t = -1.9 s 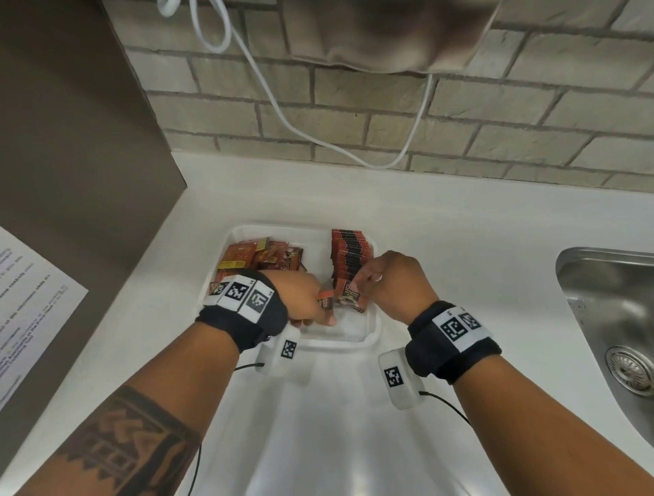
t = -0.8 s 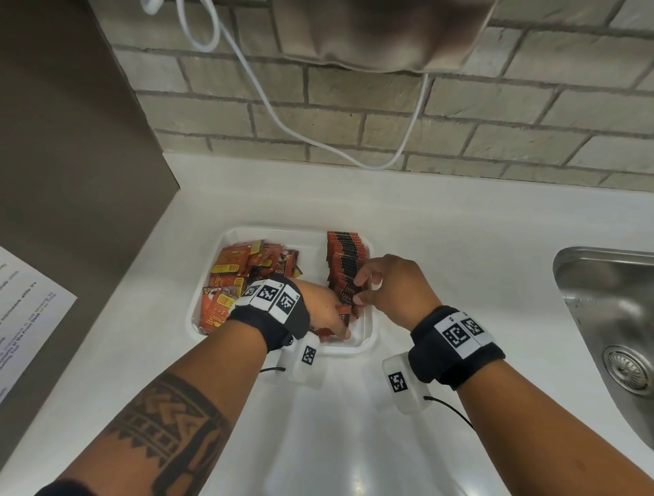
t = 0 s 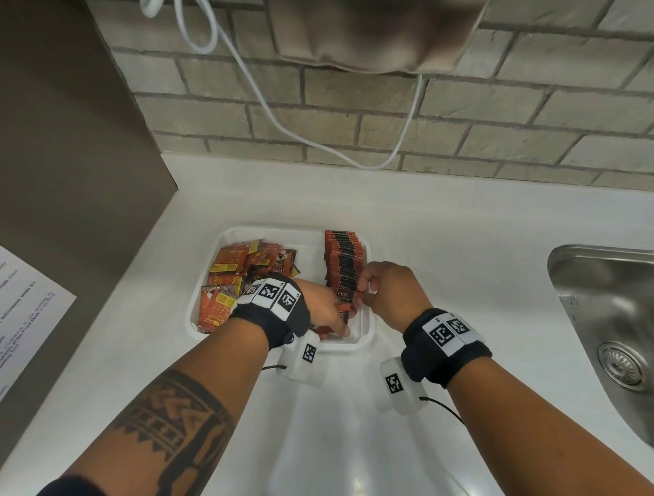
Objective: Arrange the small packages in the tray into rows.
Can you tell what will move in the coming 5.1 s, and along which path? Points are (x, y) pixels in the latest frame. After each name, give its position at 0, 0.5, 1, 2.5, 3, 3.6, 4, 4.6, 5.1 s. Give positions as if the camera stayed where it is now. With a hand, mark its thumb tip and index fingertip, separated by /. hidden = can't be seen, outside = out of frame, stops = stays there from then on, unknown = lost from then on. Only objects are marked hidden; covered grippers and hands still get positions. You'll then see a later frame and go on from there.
small bunch of orange sachets: (335, 315) (336, 311) (321, 274) (338, 320) (340, 319) (327, 281) (320, 274) (336, 319) (338, 316)
orange and black coffee sachet: hidden hidden (338, 279) (349, 302) (350, 302) hidden hidden hidden hidden
orange and black coffee sachet: hidden hidden hidden hidden hidden (339, 288) (340, 281) (346, 305) (349, 305)
left hand: (352, 336)/(332, 334) (341, 333)/(333, 331) (341, 310)/(342, 297) (351, 339)/(329, 339) (349, 338)/(331, 338) (346, 312)/(349, 307) (343, 313)/(340, 298) (343, 334)/(326, 336) (343, 332)/(321, 334)
right hand: (364, 297)/(361, 291) (362, 294)/(362, 286) (348, 273)/(351, 266) (354, 293)/(353, 289) (353, 296)/(353, 288) (347, 289)/(348, 284) (353, 267)/(352, 264) (349, 291)/(343, 297) (350, 294)/(347, 298)

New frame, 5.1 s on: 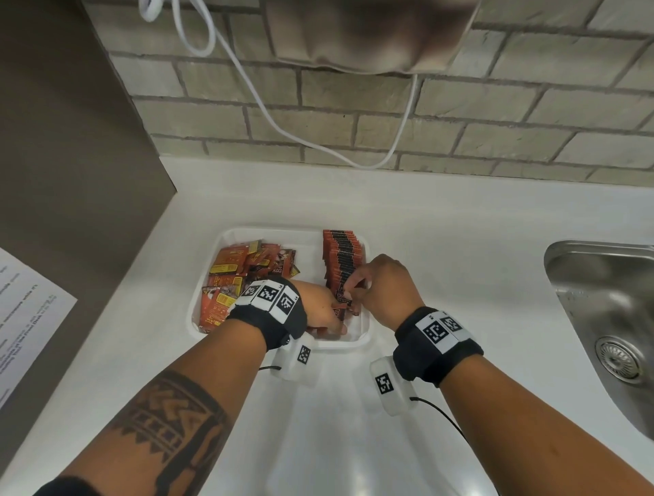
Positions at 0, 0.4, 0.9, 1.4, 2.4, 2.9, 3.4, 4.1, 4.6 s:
small bunch of orange sachets: (338, 314) (340, 311) (337, 309) (335, 284) (346, 303) (347, 302) (346, 304) (346, 304) hidden
left hand: (344, 330)/(322, 332) (345, 331)/(326, 333) (340, 329)/(334, 328) (339, 314)/(345, 303) (343, 328)/(349, 320) (347, 330)/(351, 321) (350, 333)/(351, 325) (289, 291)/(290, 305) (249, 280)/(262, 242)
right hand: (349, 292)/(346, 296) (349, 294)/(347, 289) (354, 281)/(354, 280) (346, 281)/(349, 279) (354, 296)/(358, 291) (354, 302)/(360, 292) (351, 302)/(360, 290) (349, 280)/(347, 284) (270, 254)/(274, 257)

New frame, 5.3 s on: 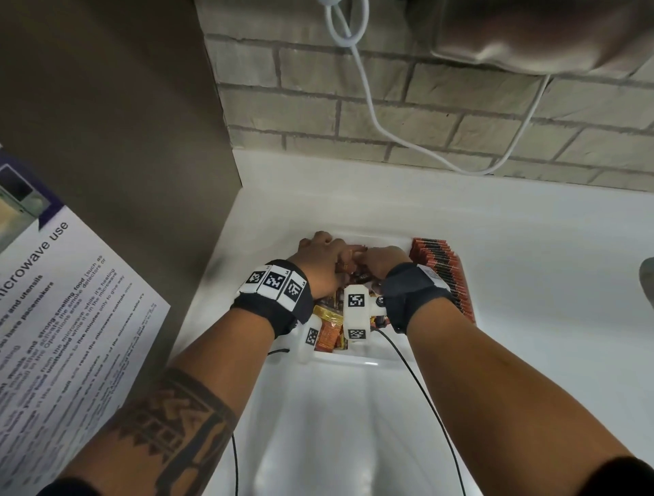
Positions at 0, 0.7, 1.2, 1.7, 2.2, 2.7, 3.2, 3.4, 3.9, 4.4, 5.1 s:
stack of orange sachets: (353, 264) (361, 262) (370, 255) (394, 236) (412, 254) (420, 276) (351, 256) (340, 253) (332, 251) (374, 258) (406, 255)
handful of orange and black sachets: hidden hidden hidden hidden hidden hidden hidden hidden hidden (399, 254) (458, 261)
left hand: (345, 276)/(344, 264) (351, 273)/(352, 257) (349, 284)/(346, 269) (349, 280)/(351, 263) (413, 225)/(431, 260) (437, 259)/(442, 242) (356, 237)/(360, 220) (345, 234)/(349, 220) (337, 232)/(344, 217) (385, 244)/(390, 230) (413, 249)/(412, 221)
right hand: (354, 269)/(355, 259) (362, 252)/(370, 252) (384, 244)/(391, 245) (407, 229)/(410, 230) (428, 239)/(416, 242) (428, 263)/(413, 249) (375, 303)/(382, 317) (369, 294)/(370, 299) (367, 290)/(373, 296) (387, 273)/(407, 277) (445, 258)/(447, 250)

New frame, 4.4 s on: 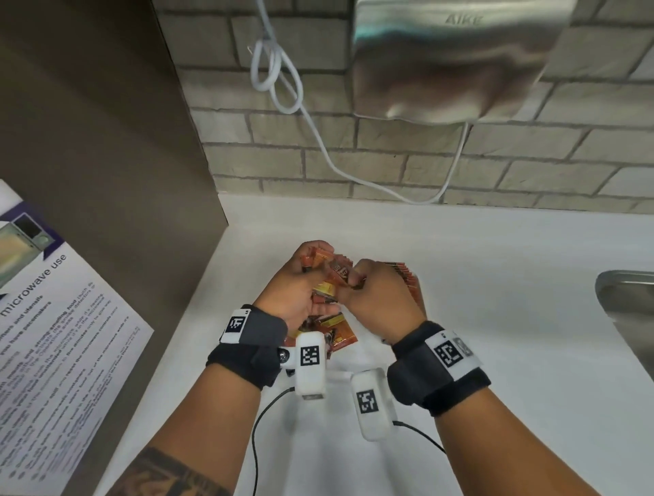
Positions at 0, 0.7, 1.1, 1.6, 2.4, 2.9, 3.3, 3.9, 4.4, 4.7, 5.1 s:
stack of orange sachets: (323, 276) (346, 272) (332, 268) (337, 268) (341, 276) (342, 276) (338, 266) (340, 250) (349, 257) stops
handful of orange and black sachets: (342, 272) (393, 275) (401, 268) (400, 256) (395, 264) (382, 272) (399, 264) (391, 290) (390, 294) (412, 276) (393, 275)
left hand: (333, 264)/(336, 253) (350, 266)/(350, 243) (342, 247)/(341, 244) (342, 255)/(343, 240) (357, 270)/(354, 252) (352, 261)/(359, 246) (363, 278)/(355, 253) (362, 263)/(352, 238) (355, 267)/(363, 244) (356, 276)/(349, 250) (346, 264)/(338, 256)
right hand: (334, 289)/(349, 291) (380, 273)/(384, 266) (373, 269)/(374, 264) (365, 262)/(377, 248) (359, 273)/(366, 254) (359, 286)/(356, 267) (368, 269)/(371, 252) (361, 301)/(354, 285) (366, 308)/(354, 285) (378, 259)/(386, 260) (378, 270)/(380, 258)

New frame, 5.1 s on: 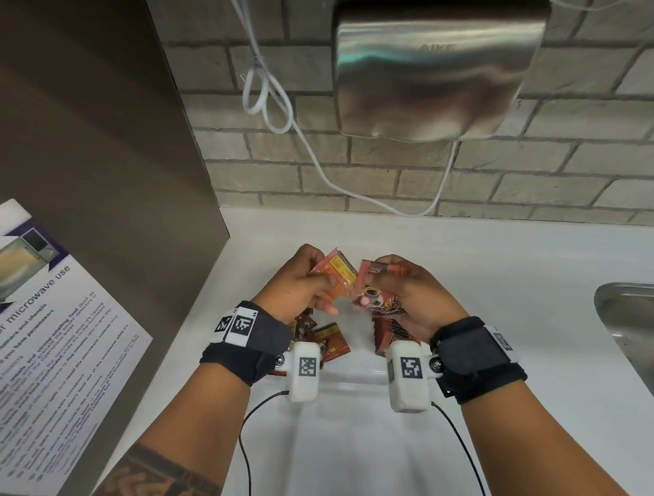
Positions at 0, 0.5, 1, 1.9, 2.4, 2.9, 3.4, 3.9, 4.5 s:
stack of orange sachets: (336, 271) (361, 278) (351, 296) (373, 297) (378, 280) (352, 279) (334, 281) (332, 268) (338, 314)
handful of orange and black sachets: (379, 286) (392, 284) (386, 300) hidden hidden hidden hidden hidden hidden
left hand: (334, 276)/(326, 268) (348, 287)/(347, 277) (340, 277)/(351, 266) (377, 320)/(395, 269) (402, 277)/(345, 223) (364, 266)/(372, 259) (352, 294)/(352, 260) (352, 279)/(349, 250) (345, 314)/(343, 319)
right hand: (364, 281)/(366, 271) (369, 273)/(374, 256) (369, 259)/(354, 277) (354, 292)/(350, 286) (379, 284)/(370, 280) (366, 260)/(373, 245) (345, 271)/(347, 250) (362, 263)/(364, 261) (363, 272)/(370, 278)

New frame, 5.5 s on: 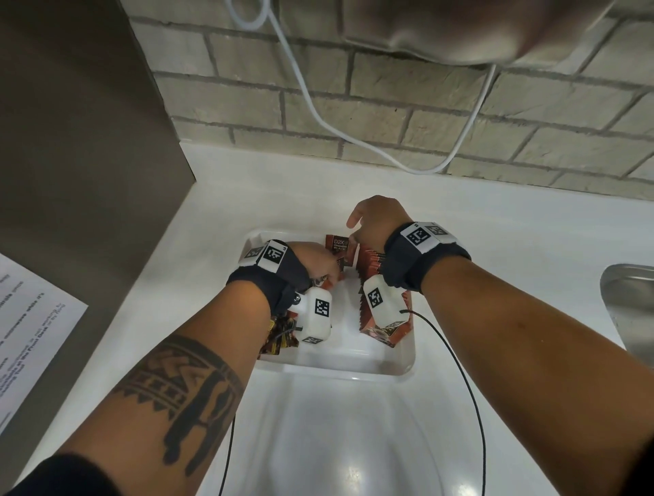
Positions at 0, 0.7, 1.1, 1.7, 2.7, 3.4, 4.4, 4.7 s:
stack of orange sachets: (325, 278) (312, 243) (292, 249) (323, 285) (317, 248) (311, 232) (325, 288) (325, 289)
orange and black coffee sachet: hidden (330, 237) (339, 238) (343, 253) (349, 260) hidden hidden hidden
orange and black coffee sachet: hidden hidden hidden hidden (324, 236) (337, 234) (343, 258) (343, 259)
left hand: (337, 277)/(338, 274) (335, 268)/(338, 252) (302, 258)/(295, 265) (337, 278)/(332, 272) (341, 252)/(342, 251) (347, 262)/(344, 246) (347, 282)/(329, 285) (347, 280)/(329, 284)
right hand: (353, 235)/(355, 228) (337, 232)/(341, 225) (351, 223)/(351, 225) (353, 236)/(355, 241) (331, 237)/(334, 227) (342, 212)/(340, 215) (348, 242)/(344, 244) (354, 241)/(341, 249)

